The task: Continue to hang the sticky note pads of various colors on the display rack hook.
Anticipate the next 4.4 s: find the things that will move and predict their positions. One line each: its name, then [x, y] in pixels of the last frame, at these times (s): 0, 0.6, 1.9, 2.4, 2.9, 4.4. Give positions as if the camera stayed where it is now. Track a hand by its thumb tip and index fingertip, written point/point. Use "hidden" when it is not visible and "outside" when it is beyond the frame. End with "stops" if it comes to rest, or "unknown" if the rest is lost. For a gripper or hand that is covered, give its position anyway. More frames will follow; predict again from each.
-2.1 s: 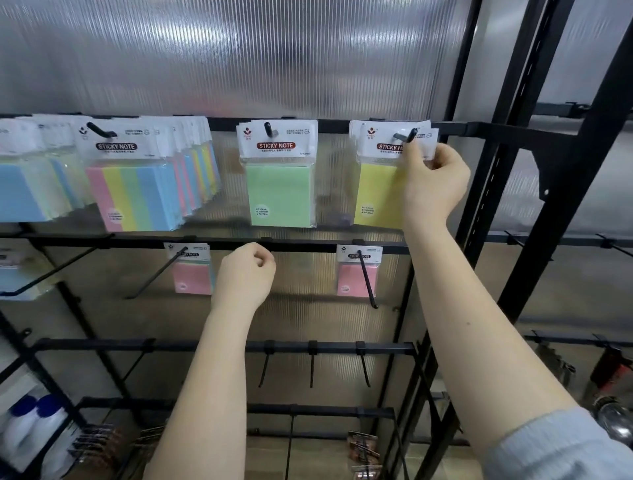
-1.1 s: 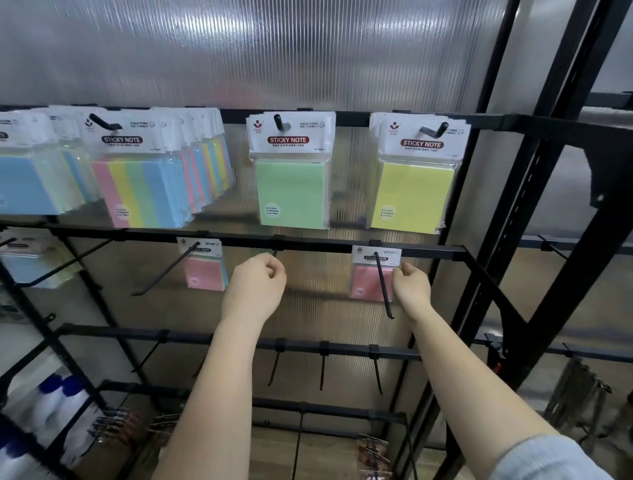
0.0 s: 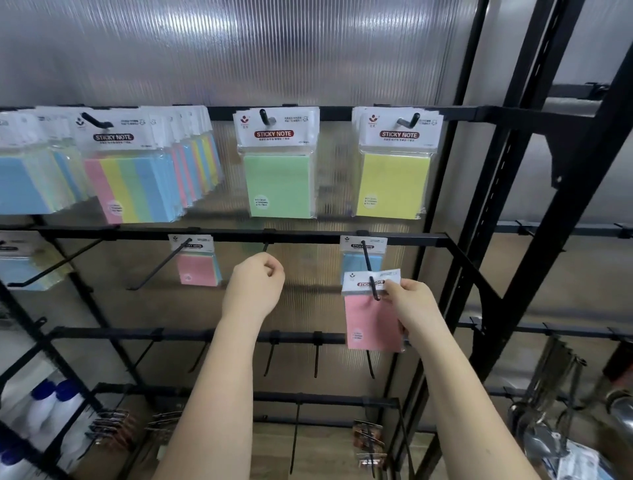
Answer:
pink sticky note pack: [374, 310] [446, 303] [546, 346] [456, 368] [164, 406] outside
blue sticky note pack: [362, 256] [362, 256] [373, 328] [285, 327] [52, 373] outside
left hand: [272, 265]/[281, 268] [341, 255]/[332, 256] [350, 286]/[356, 300] [257, 277]/[263, 297] [21, 310]/[36, 332] outside
right hand: [390, 285]/[378, 297] [458, 256]/[435, 271] [555, 284]/[522, 298] [482, 294]/[447, 312] [228, 336]/[228, 352] outside/[1, 219]

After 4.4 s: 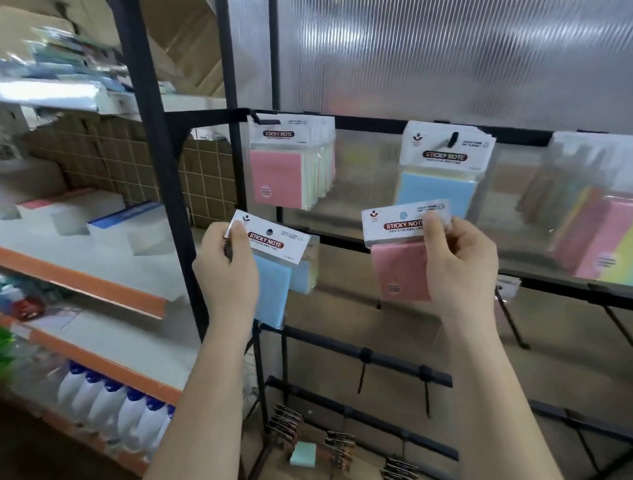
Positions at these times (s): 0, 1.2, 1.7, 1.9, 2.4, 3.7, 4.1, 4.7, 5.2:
pink sticky note pack: [408, 252] [264, 156] [280, 160] stops
blue sticky note pack: [265, 269] [185, 235] [188, 239] [187, 240] [251, 256] [436, 182] stops
left hand: [237, 220]/[246, 238] [161, 193]/[171, 205] [164, 196]/[174, 210] [164, 197]/[177, 209] [230, 206]/[239, 224] [423, 127]/[423, 149] [423, 136]/[415, 163] [374, 196]/[382, 194] [373, 267]/[382, 268]
right hand: [432, 211]/[423, 246] [272, 116]/[268, 142] [287, 118]/[306, 123] [300, 139]/[314, 142] [430, 261]/[416, 270] [513, 318]/[501, 314] [511, 316]/[501, 314] [539, 311]/[526, 306] [499, 302]/[509, 299]

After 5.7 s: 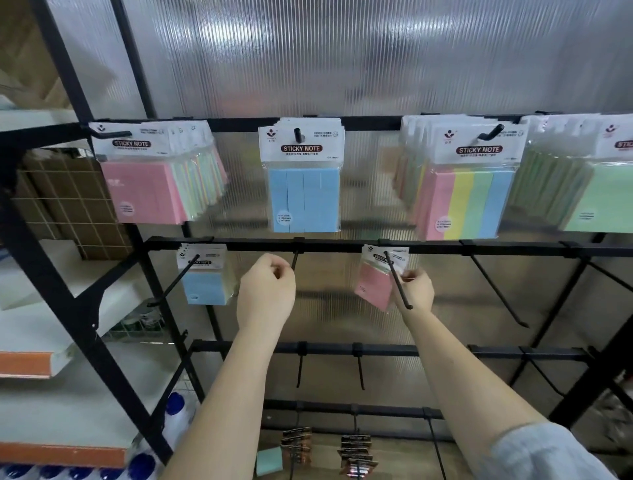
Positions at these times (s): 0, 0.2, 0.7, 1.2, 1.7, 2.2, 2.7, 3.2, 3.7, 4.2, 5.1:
pink sticky note pack: [380, 278] [382, 285] [409, 324] [455, 326] [528, 335] [534, 333] [549, 337] [568, 350] [594, 357] [586, 351] [558, 341]
rainbow striped sticky note pack: hidden hidden [382, 270] [382, 270] [386, 270] [388, 289] [397, 332] [415, 304] [486, 189] [485, 178] [473, 183]
left hand: [282, 264]/[290, 264] [285, 265]/[293, 266] [309, 265]/[315, 266] [372, 273]/[366, 276] [375, 260]/[375, 263] [370, 257]/[377, 274] [385, 281]/[382, 307] [400, 253]/[392, 287] [489, 128]/[469, 163] [473, 119]/[456, 158] [472, 134]/[440, 152]
right hand: [396, 272]/[401, 274] [398, 273]/[393, 289] [429, 298]/[418, 314] [481, 286]/[473, 316] [567, 295]/[543, 316] [569, 291]/[544, 311] [596, 295]/[566, 321] outside/[596, 334] outside/[632, 334] outside/[611, 329] [617, 294]/[583, 322]

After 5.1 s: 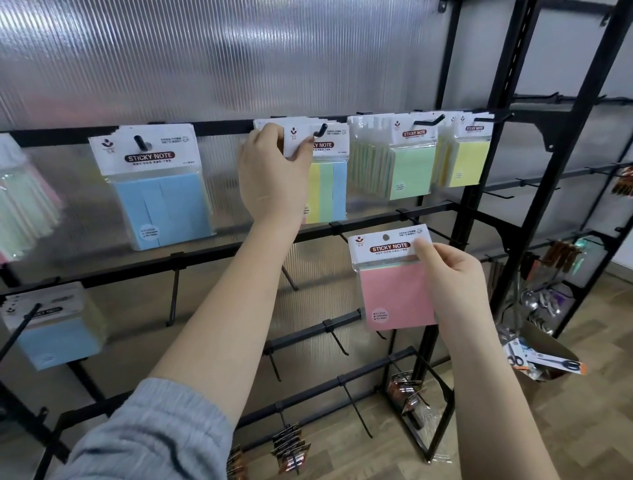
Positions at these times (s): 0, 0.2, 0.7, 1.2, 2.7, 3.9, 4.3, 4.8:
pink sticky note pack: [396, 278] [387, 278] [315, 267] [190, 213] outside outside stops
left hand: [308, 132]/[288, 149] [279, 139]/[272, 145] [150, 240]/[155, 251] [73, 336]/[82, 348] outside outside outside outside
right hand: [418, 235]/[405, 260] [408, 235]/[396, 263] [327, 226]/[320, 253] [191, 164]/[188, 196] outside [41, 288]/[46, 290] [76, 318]/[84, 310] [69, 314]/[84, 305]

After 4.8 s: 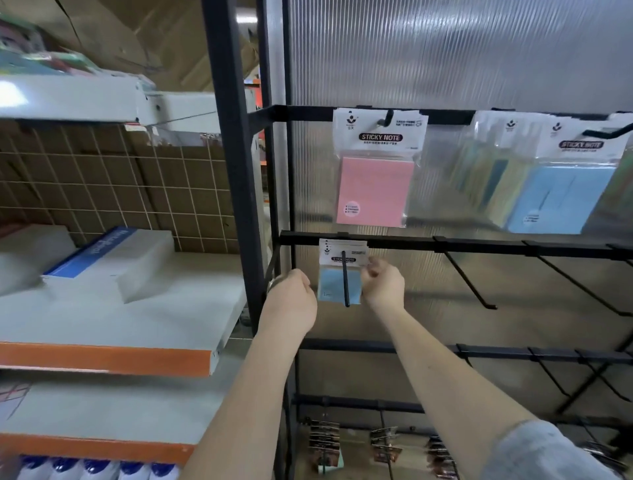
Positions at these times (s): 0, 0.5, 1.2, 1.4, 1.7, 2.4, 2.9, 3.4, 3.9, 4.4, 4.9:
blue sticky note pack: [341, 272] [344, 282] [358, 337] [376, 331] [403, 318] [427, 316] [462, 301] [568, 243] [604, 177] [582, 185] [556, 182]
pink sticky note pack: hidden hidden [346, 268] [346, 268] [346, 270] [347, 297] [354, 326] [421, 300] [450, 283] [440, 273] [426, 271]
left hand: [299, 282]/[306, 277] [296, 277]/[302, 272] [305, 263]/[310, 263] [324, 257]/[319, 256] [322, 262]/[322, 263] [322, 261]/[328, 272] [334, 263]/[336, 279] [401, 236]/[402, 257] [427, 219]/[432, 241] [419, 211]/[428, 232] [412, 213]/[415, 238]
right hand: [366, 267]/[367, 261] [359, 267]/[354, 276] [375, 293]/[376, 318] [399, 284]/[402, 311] [429, 273]/[423, 300] [460, 274]/[450, 300] [506, 257]/[491, 290] [629, 191]/[621, 227] outside outside [622, 137]/[620, 138]

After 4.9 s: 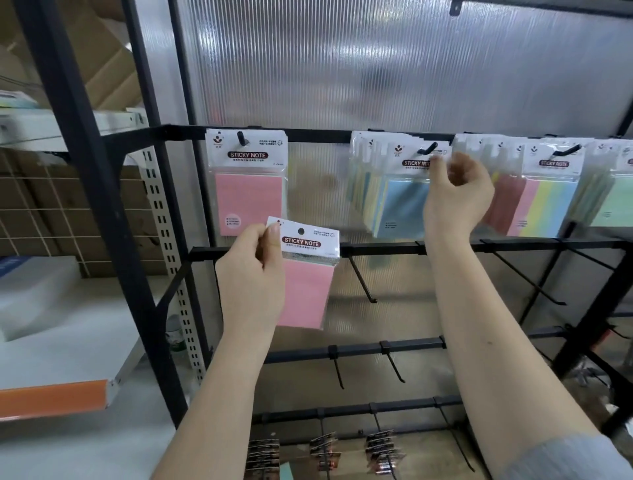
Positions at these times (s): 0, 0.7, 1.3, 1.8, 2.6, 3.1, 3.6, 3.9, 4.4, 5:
pink sticky note pack: [300, 274] [238, 189] [246, 189] [250, 186] stops
blue sticky note pack: [247, 276] [247, 276] [247, 276] [247, 276] [247, 276] [248, 291] [239, 332] [246, 336] [298, 301] [337, 298]
yellow sticky note pack: hidden hidden hidden hidden hidden [234, 269] [234, 269] [234, 269] [234, 269] [256, 277]
left hand: [274, 222]/[281, 244] [198, 127]/[209, 155] [212, 133]/[218, 162] [208, 156]/[210, 155] [203, 313]/[213, 315] [176, 317]/[189, 322] [170, 321]/[183, 322] [191, 312]/[207, 311] [239, 283]/[232, 277] [252, 267]/[257, 284]
right hand: [441, 153]/[445, 154] [327, 277]/[326, 278] [321, 280]/[317, 287] [298, 284]/[295, 284] [272, 265]/[273, 269] [267, 274]/[266, 291] [260, 288]/[269, 314] [266, 286]/[269, 314] [327, 254]/[317, 279] [364, 253]/[354, 281]

